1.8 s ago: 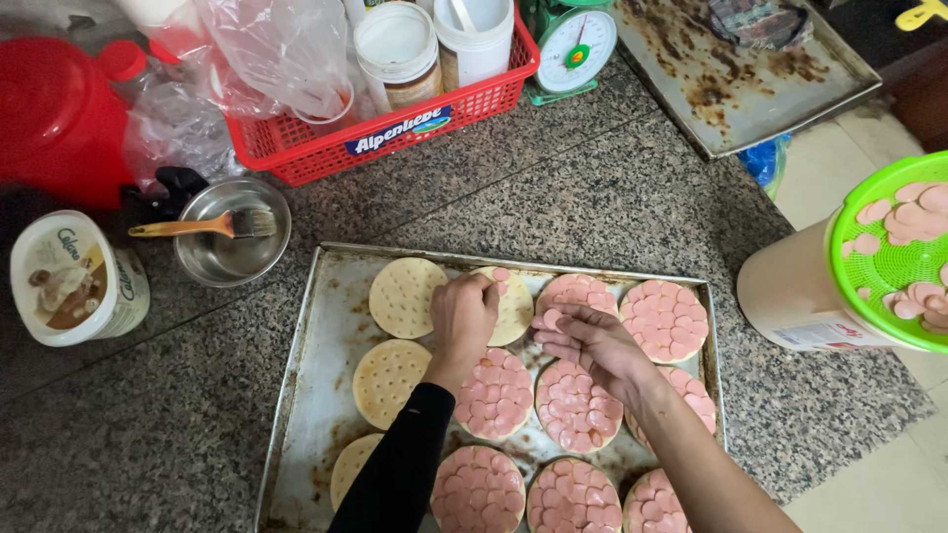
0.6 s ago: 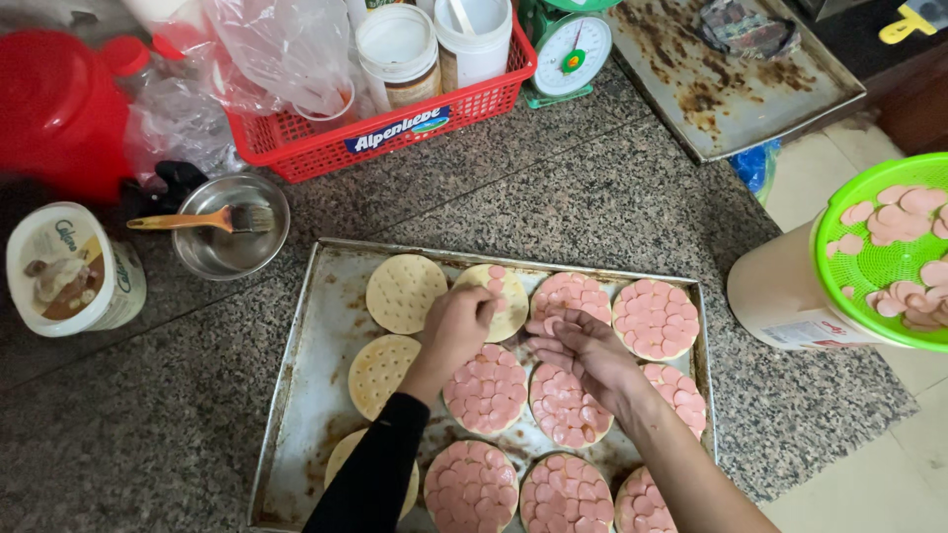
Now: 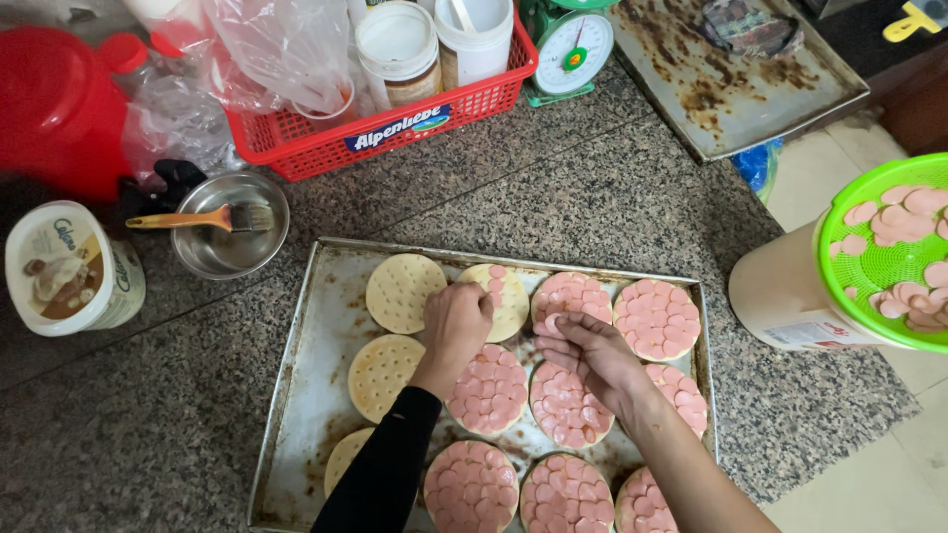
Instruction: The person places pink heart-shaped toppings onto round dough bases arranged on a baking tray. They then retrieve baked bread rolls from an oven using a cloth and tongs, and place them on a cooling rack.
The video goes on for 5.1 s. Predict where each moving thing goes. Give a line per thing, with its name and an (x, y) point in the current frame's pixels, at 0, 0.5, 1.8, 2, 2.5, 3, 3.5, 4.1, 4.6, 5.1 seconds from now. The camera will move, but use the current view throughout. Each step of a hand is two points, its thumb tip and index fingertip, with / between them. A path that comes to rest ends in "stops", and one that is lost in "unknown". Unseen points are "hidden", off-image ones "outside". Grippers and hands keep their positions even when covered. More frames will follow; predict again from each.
green plastic colander: (898, 253) (898, 253) (898, 253) (898, 253) (898, 253) (898, 253) (891, 258) (917, 263) (907, 258) (945, 289)
handful of pink sausage slices: hidden hidden hidden hidden hidden hidden hidden hidden (932, 230) outside
left hand: (489, 297)/(479, 305) (491, 300)/(476, 308) (492, 318)/(478, 314) (484, 312)/(472, 308) (584, 287)/(586, 282) (787, 293)/(777, 284) (837, 265)/(811, 245) (864, 281)/(844, 272) (846, 281)/(819, 254) (872, 293)/(845, 263)
right hand: (563, 321)/(552, 320) (567, 315)/(550, 315) (569, 326)/(549, 329) (572, 327)/(553, 329) (793, 345)/(767, 336) (946, 287)/outside outside (859, 277)/(856, 249) outside/(940, 215) outside

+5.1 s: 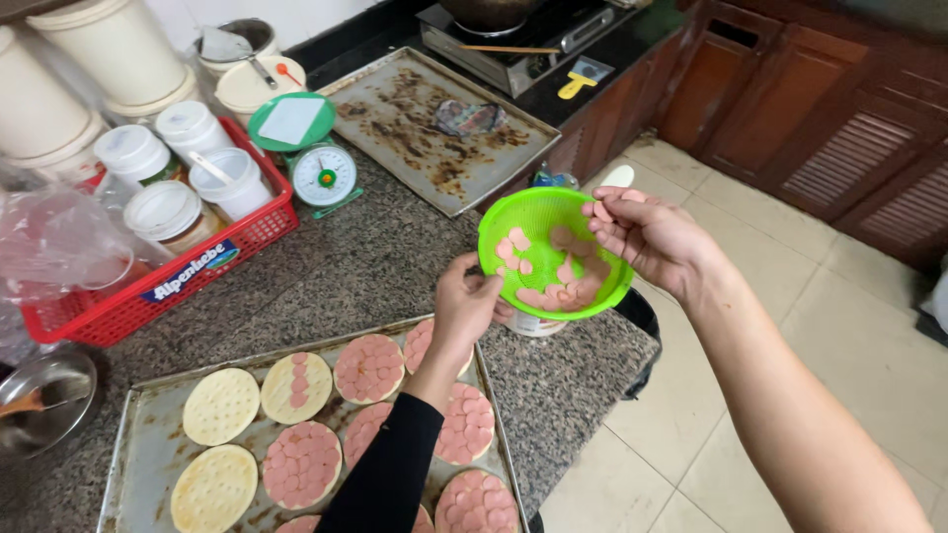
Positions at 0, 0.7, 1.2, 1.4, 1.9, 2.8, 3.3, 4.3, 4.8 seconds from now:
green plastic colander: (555, 253) (582, 400) (567, 381) stops
cream plastic bucket with red ladle: (536, 320) (536, 320) (536, 320) (534, 272) (595, 203) outside outside outside outside
handful of pink sausage slices: (610, 204) (613, 353) hidden hidden hidden hidden hidden hidden hidden
left hand: (499, 274)/(489, 259) (530, 401)/(518, 377) (498, 334)/(478, 318) (507, 272)/(485, 280) (562, 202)/(554, 213) outside outside outside outside
right hand: (613, 197)/(599, 194) (630, 314)/(606, 335) (594, 339)/(571, 356) (633, 305)/(602, 319) (841, 349)/(797, 343) outside outside outside outside

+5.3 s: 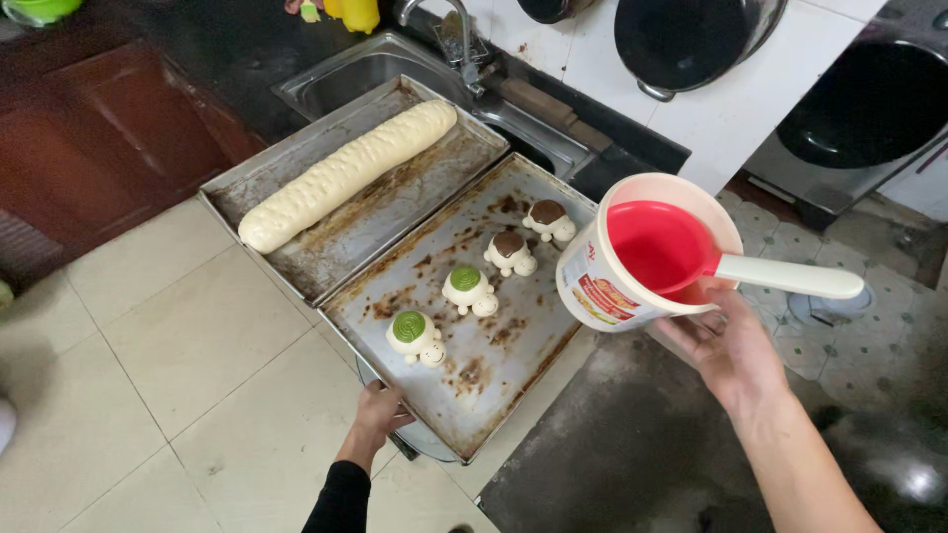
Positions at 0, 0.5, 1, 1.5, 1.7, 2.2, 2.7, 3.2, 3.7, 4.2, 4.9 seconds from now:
cream plastic bucket with red ladle: (652, 253) (719, 222) (673, 200) (639, 172) (651, 167) hidden hidden hidden hidden hidden hidden
metal baking tray with turtle-shaped buns: (465, 303) (492, 316) (492, 316) (492, 316) (492, 316) (492, 316) hidden hidden hidden hidden hidden
left hand: (401, 389)/(397, 384) (413, 314)/(397, 300) (582, 238)/(567, 213) (577, 230)/(556, 209) (540, 244)/(521, 222) outside outside unknown
right hand: (711, 290)/(699, 281) (764, 252)/(756, 248) (693, 216)/(689, 214) (651, 194)/(640, 198) (607, 201)/(595, 206) (286, 375)/(281, 390) outside outside outside outside outside

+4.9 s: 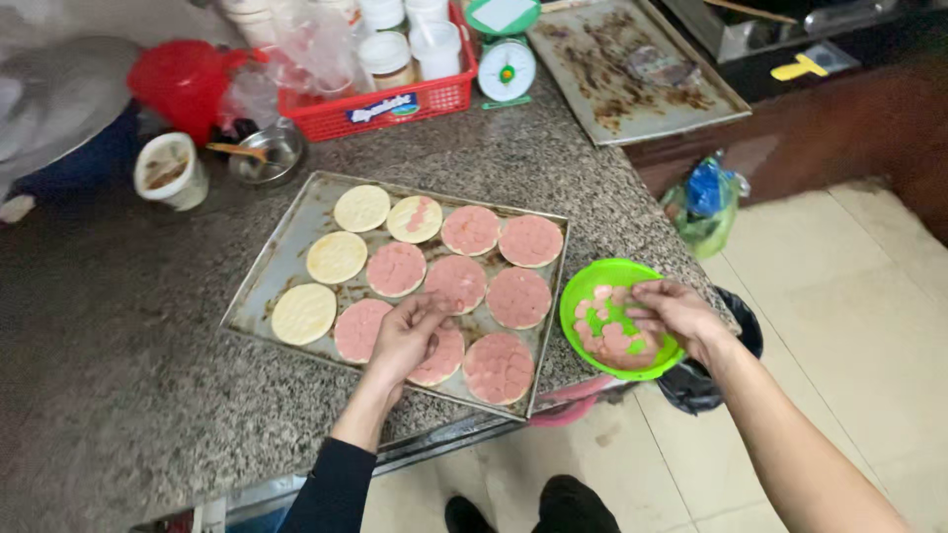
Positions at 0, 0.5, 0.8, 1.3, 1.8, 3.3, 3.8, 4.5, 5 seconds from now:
handful of pink sausage slices: hidden hidden hidden (598, 284) (431, 235) (441, 247) (420, 225) (442, 209) (443, 211)
left hand: (442, 310)/(447, 300) (484, 275)/(490, 268) (497, 269)/(500, 265) (481, 260)/(487, 258) (417, 230)/(419, 214) (393, 219)/(386, 224) (390, 196)/(391, 198) (396, 179)/(395, 182) (400, 181)/(395, 182)
right hand: (641, 294)/(634, 292) (602, 336)/(608, 309) (608, 339)/(612, 315) (604, 279)/(599, 280) (447, 231)/(436, 232) (443, 242)/(442, 242) (426, 224)/(425, 222) (443, 205)/(442, 203) (448, 208)/(446, 210)

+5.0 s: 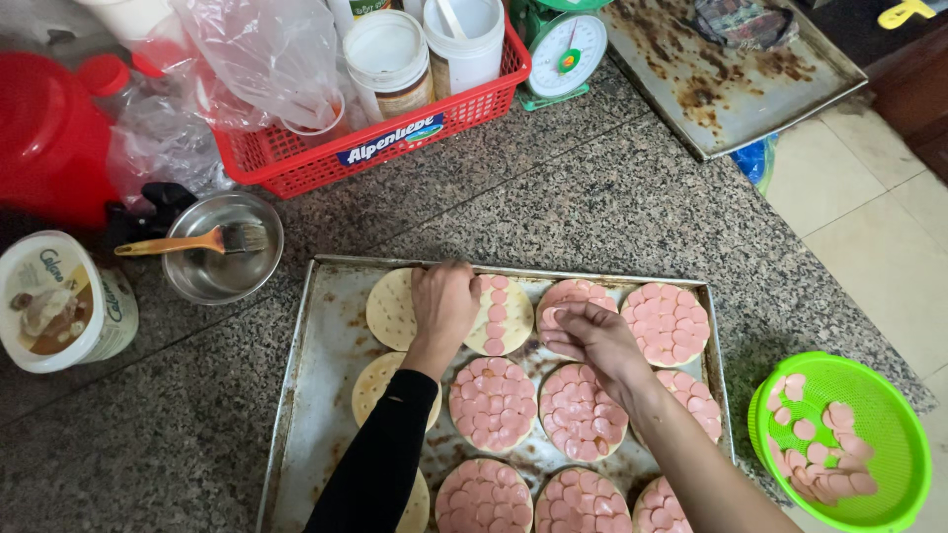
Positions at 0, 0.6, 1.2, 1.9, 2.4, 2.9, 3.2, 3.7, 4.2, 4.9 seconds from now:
handful of pink sausage slices: (552, 317) (525, 313) (546, 312) (511, 311) hidden hidden hidden hidden hidden hidden
left hand: (478, 279)/(468, 280) (502, 307)/(499, 303) (464, 288)/(455, 293) (500, 315)/(493, 310) (459, 302)/(456, 304) (455, 303)/(445, 303) (456, 299)/(441, 315) (658, 432)/(647, 421) (765, 502)/(761, 487) (788, 510)/(780, 493)
right hand: (563, 315)/(554, 311) (532, 314)/(523, 311) (557, 312)/(548, 311) (523, 317)/(515, 308) (541, 318)/(525, 315) (543, 319)/(527, 323) (597, 319)/(579, 317) (858, 447)/(851, 430) (783, 484)/(775, 444) (841, 424)/(821, 415)

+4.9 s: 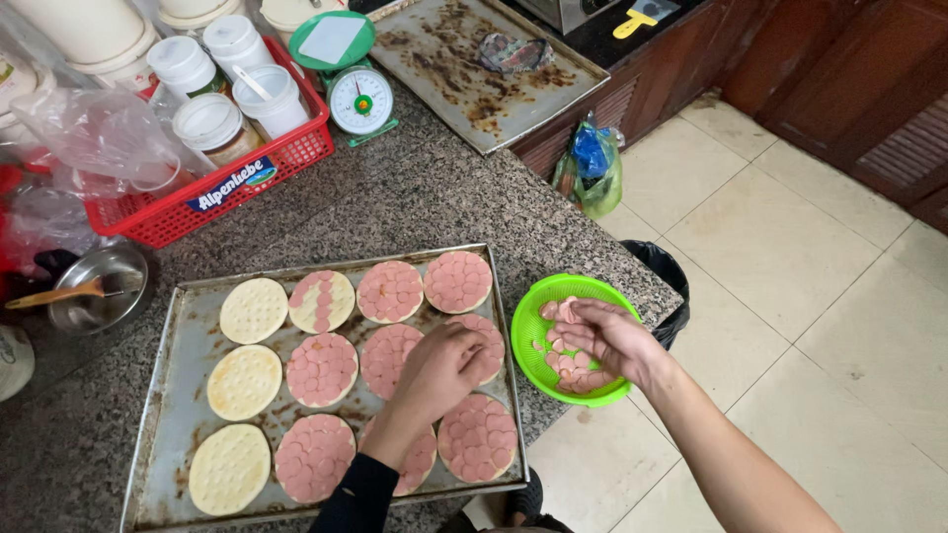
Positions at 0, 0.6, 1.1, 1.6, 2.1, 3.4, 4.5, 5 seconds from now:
handful of pink sausage slices: (564, 311) (422, 315) (363, 299) (348, 296) (345, 304) (344, 308) (340, 315) (348, 317)
left hand: (483, 356)/(481, 347) (403, 323)/(398, 314) (293, 303)/(291, 301) (279, 295)/(280, 294) (283, 296)/(275, 305) (291, 304)/(289, 305) (276, 305)/(277, 311) (299, 310)/(292, 316)
right hand: (579, 307)/(568, 306) (433, 314)/(429, 308) (370, 297)/(366, 296) (354, 288)/(349, 286) (350, 294)/(347, 295) (349, 307)/(347, 303) (345, 309)/(342, 306) (353, 309)/(350, 306)

